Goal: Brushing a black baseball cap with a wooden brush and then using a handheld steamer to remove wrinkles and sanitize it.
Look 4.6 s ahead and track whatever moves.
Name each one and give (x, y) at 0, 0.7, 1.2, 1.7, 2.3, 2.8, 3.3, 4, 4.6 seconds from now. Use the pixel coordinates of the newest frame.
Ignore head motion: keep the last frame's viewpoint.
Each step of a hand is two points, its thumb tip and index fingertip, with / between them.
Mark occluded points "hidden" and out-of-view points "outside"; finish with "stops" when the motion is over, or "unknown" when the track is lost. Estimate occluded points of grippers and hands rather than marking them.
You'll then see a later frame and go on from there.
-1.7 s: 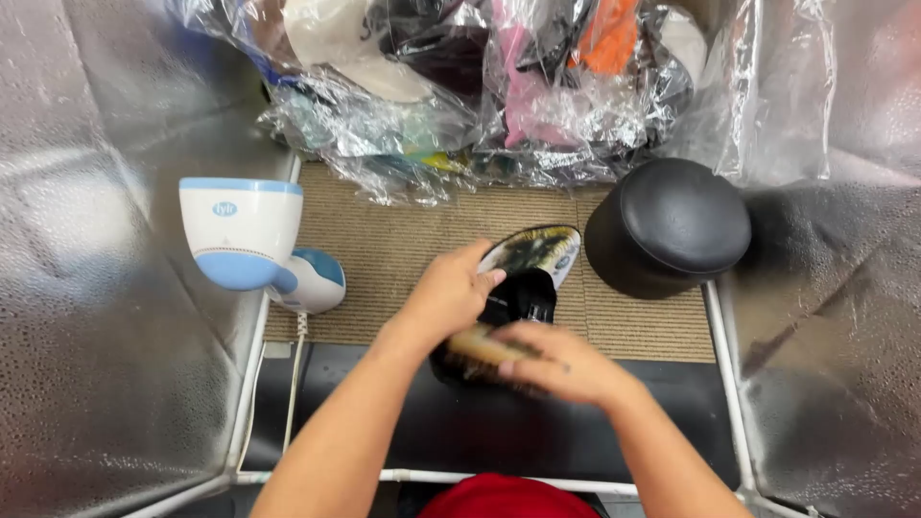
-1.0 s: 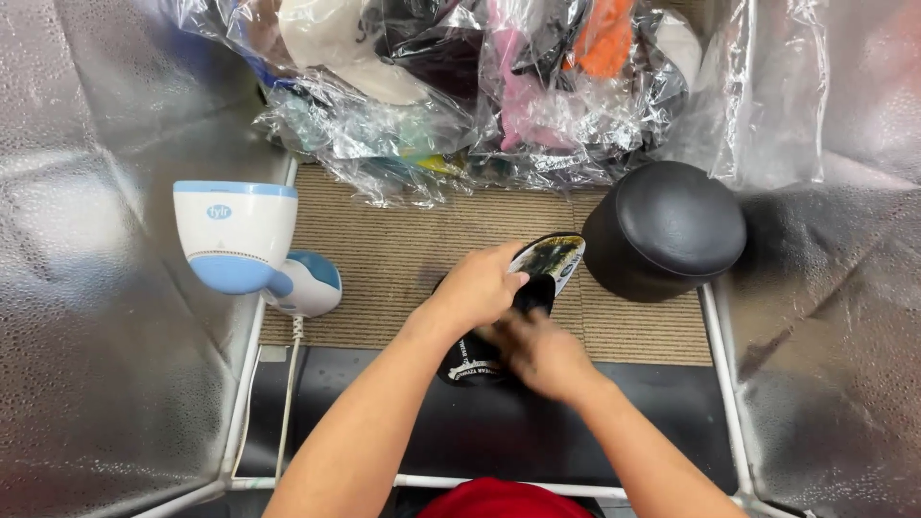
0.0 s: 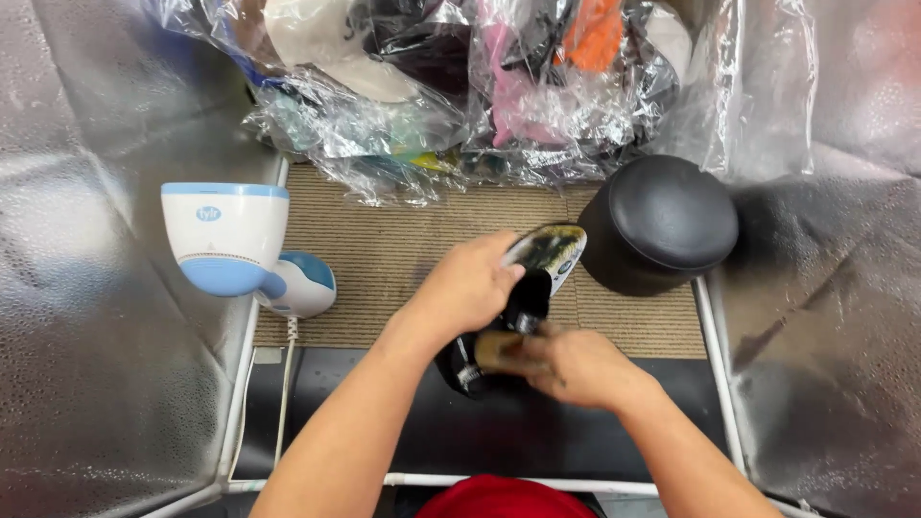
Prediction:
black baseball cap: (515, 305) (490, 296) (513, 317) (530, 302) (514, 320) (489, 306) (491, 318) (463, 311) (471, 313)
wooden brush: (509, 354) (537, 356) (480, 275) (435, 353) (467, 290) (519, 326) (528, 313) (583, 345) (635, 349)
left hand: (519, 266)/(519, 246) (482, 253)/(480, 241) (462, 355)/(455, 338) (478, 376)/(471, 366) (450, 363)/(453, 355) (447, 355)/(437, 380) (440, 348)/(430, 359) (424, 413)/(425, 376) (436, 368)/(426, 369)
right hand: (529, 380)/(518, 348) (564, 380)/(534, 328) (498, 307)/(495, 265) (460, 384)/(439, 355) (484, 326)/(485, 297) (530, 352)/(536, 309) (532, 338)/(543, 297) (602, 352)/(574, 334) (664, 335)/(668, 338)

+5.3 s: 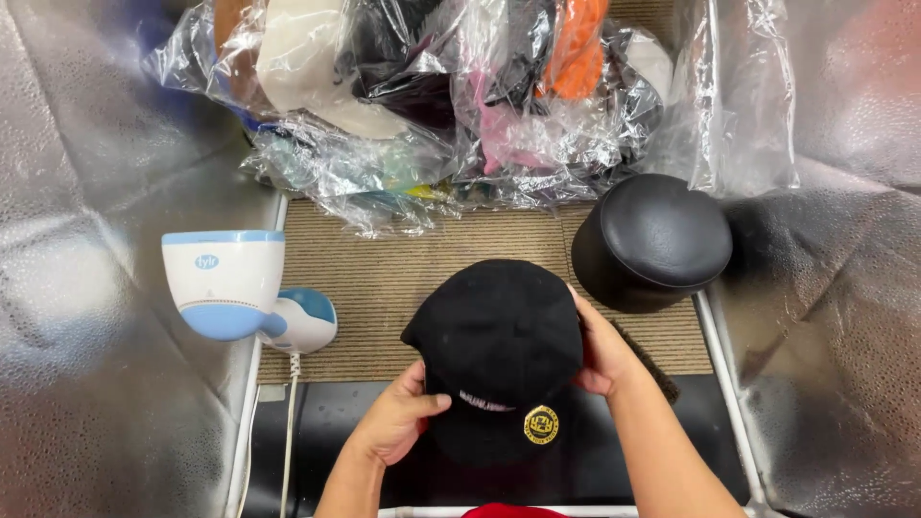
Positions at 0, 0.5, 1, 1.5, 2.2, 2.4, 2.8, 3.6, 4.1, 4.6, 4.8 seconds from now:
black baseball cap: (498, 353) (657, 274) (541, 327) (512, 355) (516, 302) (518, 307) (513, 317) (508, 329) (504, 330) (504, 338) (507, 338)
round black hat mold: (652, 242) (597, 232) (535, 222) (496, 259) hidden hidden hidden hidden hidden hidden hidden
left hand: (451, 402)/(454, 361) (598, 240)/(589, 215) (466, 317)/(474, 297) (420, 354)/(416, 340) (451, 242)/(449, 227) (455, 225)/(450, 221) (458, 238)/(463, 224) (435, 363)/(428, 327) (440, 369)/(438, 339) (444, 377)/(439, 346) (444, 377)/(439, 345)
right hand: (564, 287)/(526, 293) (746, 253)/(749, 229) (606, 298)/(581, 267) (594, 288)/(570, 253) (565, 221)/(560, 212) (567, 223)/(563, 213) (548, 234)/(545, 231) (583, 362)/(584, 338) (590, 315)/(585, 312) (501, 237)/(496, 245) (501, 239)/(496, 246)

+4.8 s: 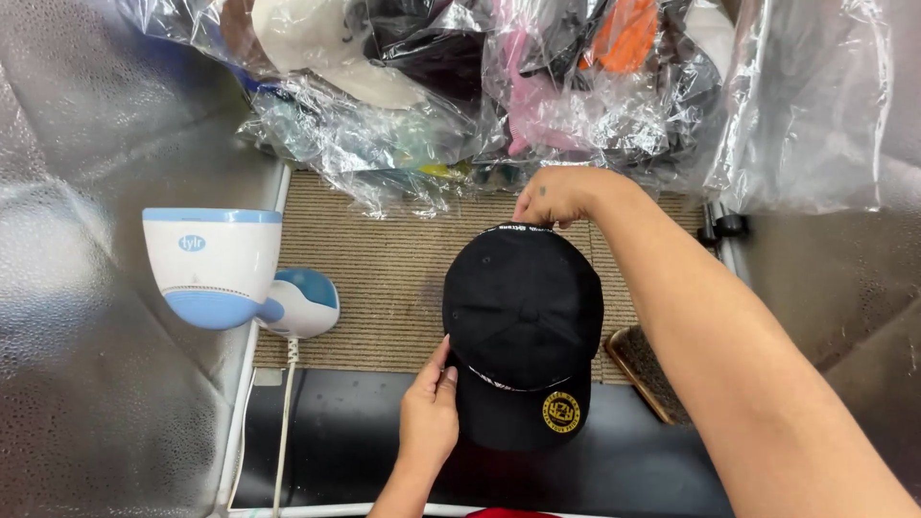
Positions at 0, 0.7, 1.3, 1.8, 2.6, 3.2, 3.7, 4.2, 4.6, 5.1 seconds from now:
wooden brush: (645, 374) (645, 374) (645, 374) (653, 399) (546, 390) (594, 338) (623, 343) (551, 311) (525, 268) (523, 260)
left hand: (451, 372)/(447, 337) (452, 368)/(448, 338) (451, 363)/(444, 335) (444, 361)/(440, 335) (452, 373)/(440, 347) (537, 371)/(516, 334) stops
right hand: (522, 227)/(516, 234) (521, 217)/(533, 233) (573, 253)/(575, 247) (623, 368)/(641, 322) (551, 367)/(551, 311) (555, 315)/(571, 269) (600, 320)/(613, 271) (550, 281)/(546, 243) (543, 225)/(534, 203) (542, 257)/(533, 223)

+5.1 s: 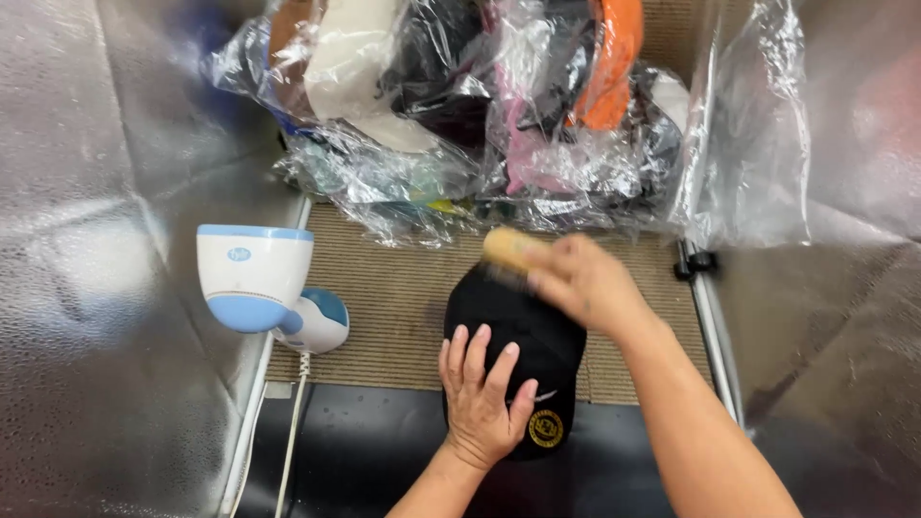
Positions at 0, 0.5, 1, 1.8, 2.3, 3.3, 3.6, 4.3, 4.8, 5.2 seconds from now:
wooden brush: (518, 256) (528, 239) (542, 261) (581, 274) (588, 350) (426, 318) (453, 307) (522, 286) (474, 252) (553, 290)
left hand: (531, 384)/(513, 349) (532, 385)/(516, 349) (529, 387)/(512, 351) (530, 389)/(514, 353) (530, 386)/(514, 350) (423, 324)/(415, 331) (452, 327)/(441, 299) (514, 317)/(517, 286) (472, 250)/(472, 255) (541, 310)/(548, 300)
right hand: (534, 280)/(526, 252) (536, 243)/(527, 231) (554, 263)/(547, 242) (594, 275)/(590, 263) (591, 351)/(589, 333) (525, 356)/(556, 317) (505, 378)/(535, 333) (497, 390)/(540, 334) stops

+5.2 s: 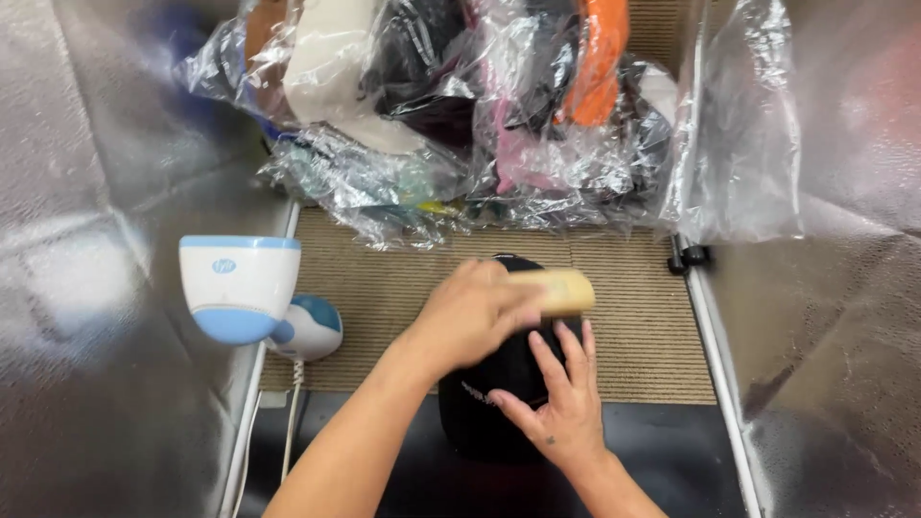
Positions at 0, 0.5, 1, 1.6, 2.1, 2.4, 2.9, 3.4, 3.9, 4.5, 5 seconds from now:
wooden brush: (547, 292) (545, 285) (580, 303) (529, 268) (546, 300) (437, 287) (425, 358) (425, 336) (424, 353) (453, 295) (487, 316)
left hand: (536, 313)/(543, 301) (526, 310)/(531, 283) (571, 324)/(580, 304) (520, 296)/(527, 265) (543, 333)/(545, 302) (430, 288)/(448, 286) (429, 374)/(414, 352) (434, 365)/(410, 326) (427, 362)/(412, 346) (467, 333)/(444, 294) (495, 357)/(483, 318)
right hand: (497, 395)/(536, 340) (495, 396)/(535, 341) (493, 396)/(530, 338) (496, 394)/(535, 339) (493, 392)/(535, 341) (496, 393)/(532, 337) (523, 321)/(541, 282) (534, 319)/(551, 284) (542, 315)/(553, 284) (550, 315)/(555, 286) (551, 317)/(554, 287)

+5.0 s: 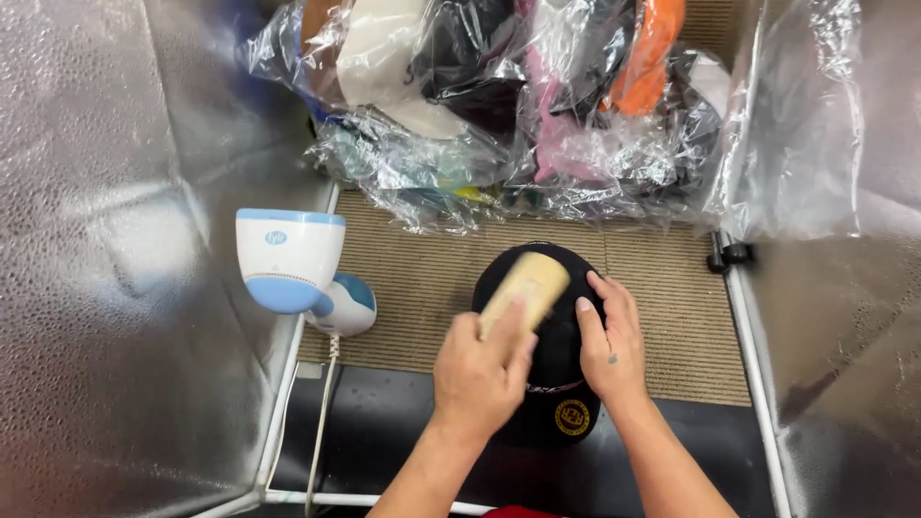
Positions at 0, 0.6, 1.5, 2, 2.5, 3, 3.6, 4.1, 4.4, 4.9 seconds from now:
black baseball cap: (543, 342) (536, 346) (547, 318) (546, 339) (546, 339) (547, 351) (546, 349) (544, 342) (533, 341) (539, 317)
wooden brush: (522, 299) (449, 333) (551, 356) (625, 235) (596, 262) (513, 283) (548, 294) (624, 341) (629, 330) (634, 297)
left hand: (529, 340)/(519, 301) (461, 348)/(448, 322) (550, 384)/(528, 316) (548, 366)/(523, 325) (545, 365)/(522, 321) (545, 373)/(521, 329) (543, 365)/(521, 322) (526, 359)/(517, 322) (485, 385)/(482, 371) (487, 358)/(492, 355)
right hand: (586, 305)/(591, 276) (585, 304)/(591, 278) (564, 389)/(553, 337) (628, 247)/(635, 224) (600, 257)/(598, 255) (521, 307)/(507, 279) (547, 335)/(534, 295) (627, 354)/(634, 332) (629, 346)/(640, 319) (635, 315)/(643, 290)

